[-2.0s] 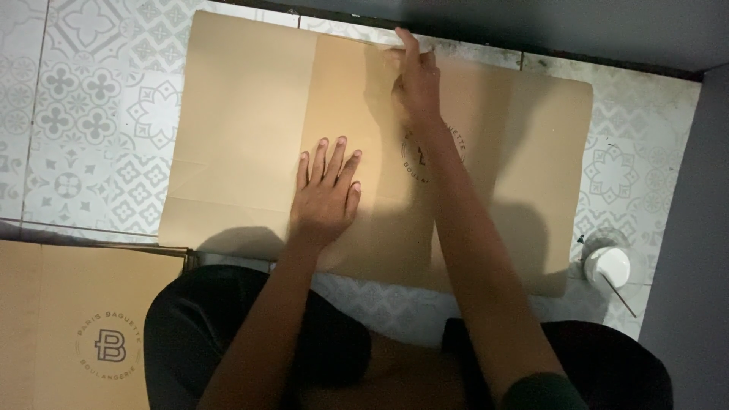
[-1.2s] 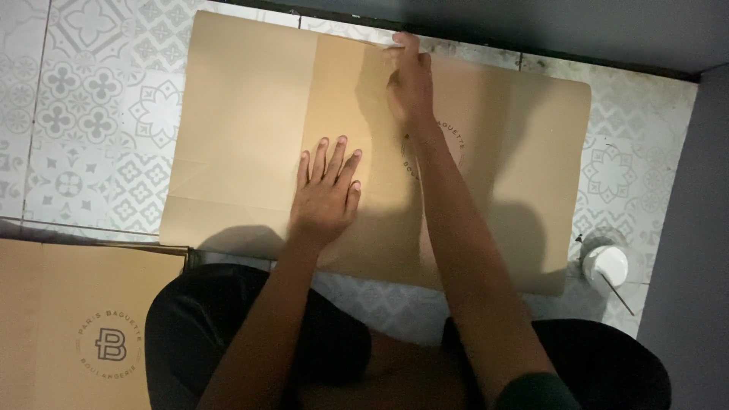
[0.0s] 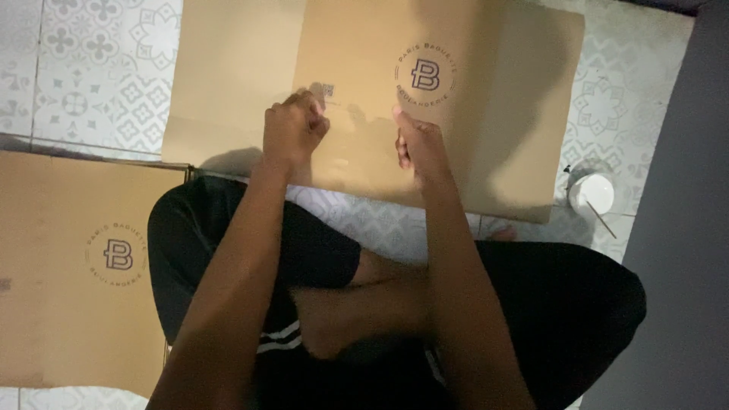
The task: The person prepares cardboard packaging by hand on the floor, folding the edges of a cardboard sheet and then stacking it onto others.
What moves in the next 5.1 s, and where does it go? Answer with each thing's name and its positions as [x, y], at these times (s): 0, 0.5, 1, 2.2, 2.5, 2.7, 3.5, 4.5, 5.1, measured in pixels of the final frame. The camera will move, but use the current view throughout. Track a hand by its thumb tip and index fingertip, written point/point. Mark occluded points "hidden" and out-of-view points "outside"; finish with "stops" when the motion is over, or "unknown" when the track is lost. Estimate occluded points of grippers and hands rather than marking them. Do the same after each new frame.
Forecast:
left hand: [324, 123]/[317, 116] [316, 144]/[320, 135] [313, 129]/[320, 128] [313, 130]/[321, 130] [322, 135]/[319, 129] [328, 131]/[322, 121] [331, 129]/[319, 121] [344, 153]/[345, 174] [340, 155]/[342, 175]
right hand: [396, 112]/[403, 140] [350, 119]/[327, 132] [335, 167]/[322, 186] [334, 180]/[331, 193] [375, 112]/[359, 132] [364, 106]/[346, 133] [333, 193]/[331, 206] [364, 41]/[344, 54] outside

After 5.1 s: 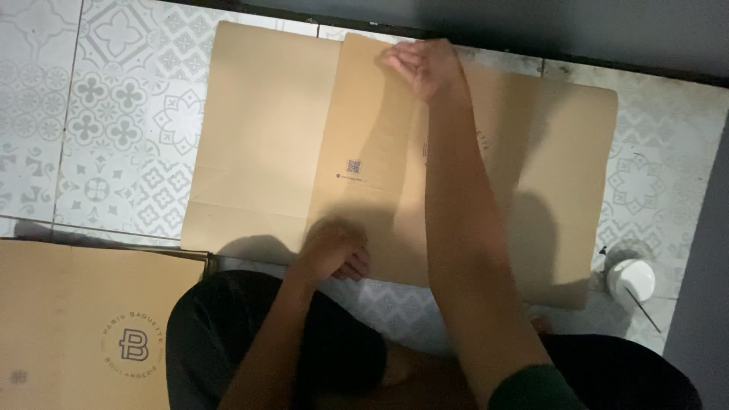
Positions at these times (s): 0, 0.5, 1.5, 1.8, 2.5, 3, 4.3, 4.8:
folded brown cardboard sheet with logo: [415, 169] [413, 167] [415, 165] [414, 171] [416, 175] [414, 184] [415, 192] [223, 297]
left hand: [361, 241]/[363, 260] [365, 232]/[365, 256] [335, 204]/[350, 206] [313, 191]/[329, 194] [307, 193]/[326, 197] [305, 210]/[316, 213] [321, 215]/[312, 204] [47, 389]/[35, 361]
right hand: [421, 46]/[416, 49] [347, 84]/[325, 106] [378, 133]/[353, 146] [374, 190]/[350, 194] [379, 264]/[354, 260] [368, 222]/[347, 235] [488, 235]/[494, 235] [401, 329]/[395, 301]

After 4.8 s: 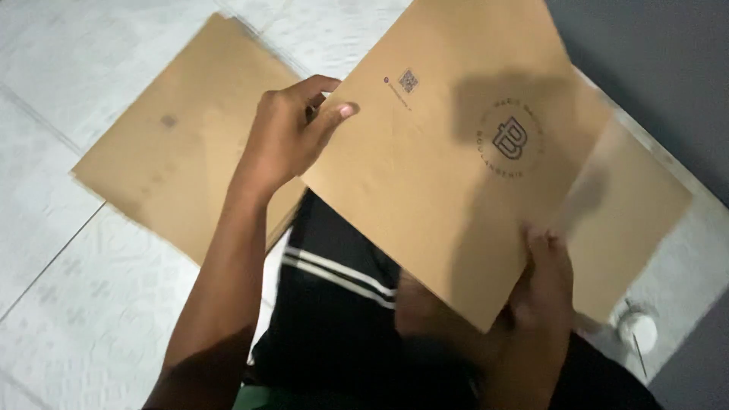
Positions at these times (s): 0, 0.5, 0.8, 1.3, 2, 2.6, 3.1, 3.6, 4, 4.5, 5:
folded brown cardboard sheet with logo: [461, 131] [225, 168] [198, 146] [195, 143] [197, 148] [193, 142] [201, 144] [201, 142] [191, 135] [213, 133] [224, 137]
left hand: [347, 109]/[335, 91] [138, 146]/[122, 134] [113, 136]/[96, 124] [111, 156]/[93, 127] [111, 162]/[97, 135] [224, 188]/[196, 154] [230, 192]/[208, 161] [226, 187]/[206, 159] [245, 202]/[234, 170] [222, 182]/[183, 160] [218, 186]/[179, 160]
right hand: [533, 232]/[524, 220] [332, 237]/[337, 222] [249, 234]/[272, 213] [225, 255]/[225, 220] [240, 262]/[238, 237] [241, 262]/[242, 239] [246, 257]/[249, 229] [250, 244]/[257, 215] [240, 223]/[242, 210] [181, 130]/[175, 139] [264, 60]/[247, 63]

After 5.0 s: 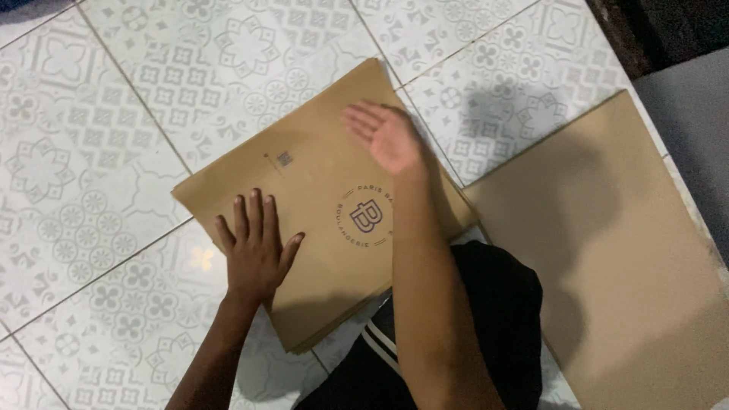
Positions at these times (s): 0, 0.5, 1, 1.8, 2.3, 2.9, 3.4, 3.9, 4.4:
folded brown cardboard sheet with logo: [330, 200] [331, 198] [329, 197] [323, 192] [317, 195] [322, 195] [326, 186] stops
left hand: [299, 237]/[267, 199] [289, 218]/[263, 191] [314, 211]/[284, 174] [264, 276]/[214, 252] [274, 300]/[215, 270] [297, 322]/[249, 290] [272, 320]/[235, 295] [501, 262]/[519, 241] [564, 331]/[598, 313]
right hand: [381, 108]/[359, 103] [418, 112]/[403, 109] [386, 122]/[363, 121] [439, 178]/[449, 169] [436, 189]/[440, 179] [431, 195]/[436, 185] [498, 194]/[506, 178] [654, 397]/[647, 388] [660, 409]/outside

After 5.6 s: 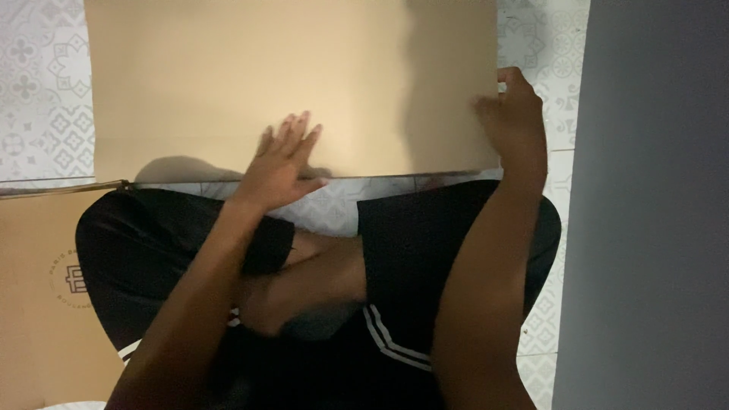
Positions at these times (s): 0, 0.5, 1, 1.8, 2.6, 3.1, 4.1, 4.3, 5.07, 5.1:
large brown cardboard sheet: [298, 82] [306, 90] [304, 94] [311, 96] [306, 86] [294, 88] [300, 81] [293, 79] [291, 72] [291, 71]
left hand: [329, 182]/[315, 127] [349, 162]/[355, 128] [345, 155]/[349, 123] [348, 155]/[346, 118] [356, 143]/[367, 108] [360, 139]/[368, 88] [358, 108]/[367, 72] [359, 110]/[368, 73] [358, 111]/[368, 63] [358, 110]/[369, 64]
right hand: [477, 102]/[487, 83] [487, 96]/[495, 69] [477, 113]/[493, 98] [489, 116]/[500, 90] [476, 102]/[482, 65] [453, 114]/[464, 73] [472, 111]/[480, 80] [455, 113]/[463, 76] [452, 117]/[457, 81] [439, 119]/[446, 84]

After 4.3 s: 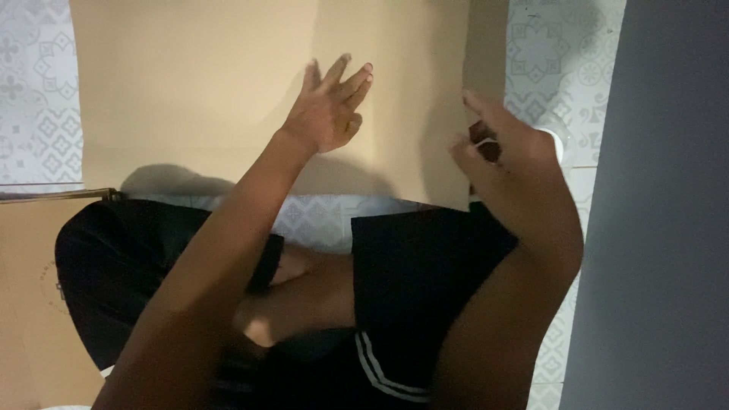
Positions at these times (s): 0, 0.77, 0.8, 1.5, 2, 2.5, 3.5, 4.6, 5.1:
large brown cardboard sheet: [279, 89] [276, 81] [276, 80] [279, 77] [258, 80] [268, 70] [269, 81] [253, 110] [250, 114]
left hand: [355, 118]/[366, 78] [354, 120]/[366, 68] [354, 120]/[366, 68] [351, 122]/[365, 74] [346, 104]/[353, 67] [274, 144]/[266, 136] [246, 101]/[244, 87] [248, 106]/[236, 81] [233, 128]/[212, 110]
right hand: [453, 140]/[465, 96] [450, 145]/[458, 102] [435, 147]/[445, 105] [482, 127]/[487, 106] [307, 146]/[320, 134] [248, 151]/[256, 145] [211, 161]/[231, 140] [322, 165]/[333, 130] [326, 155]/[338, 131]

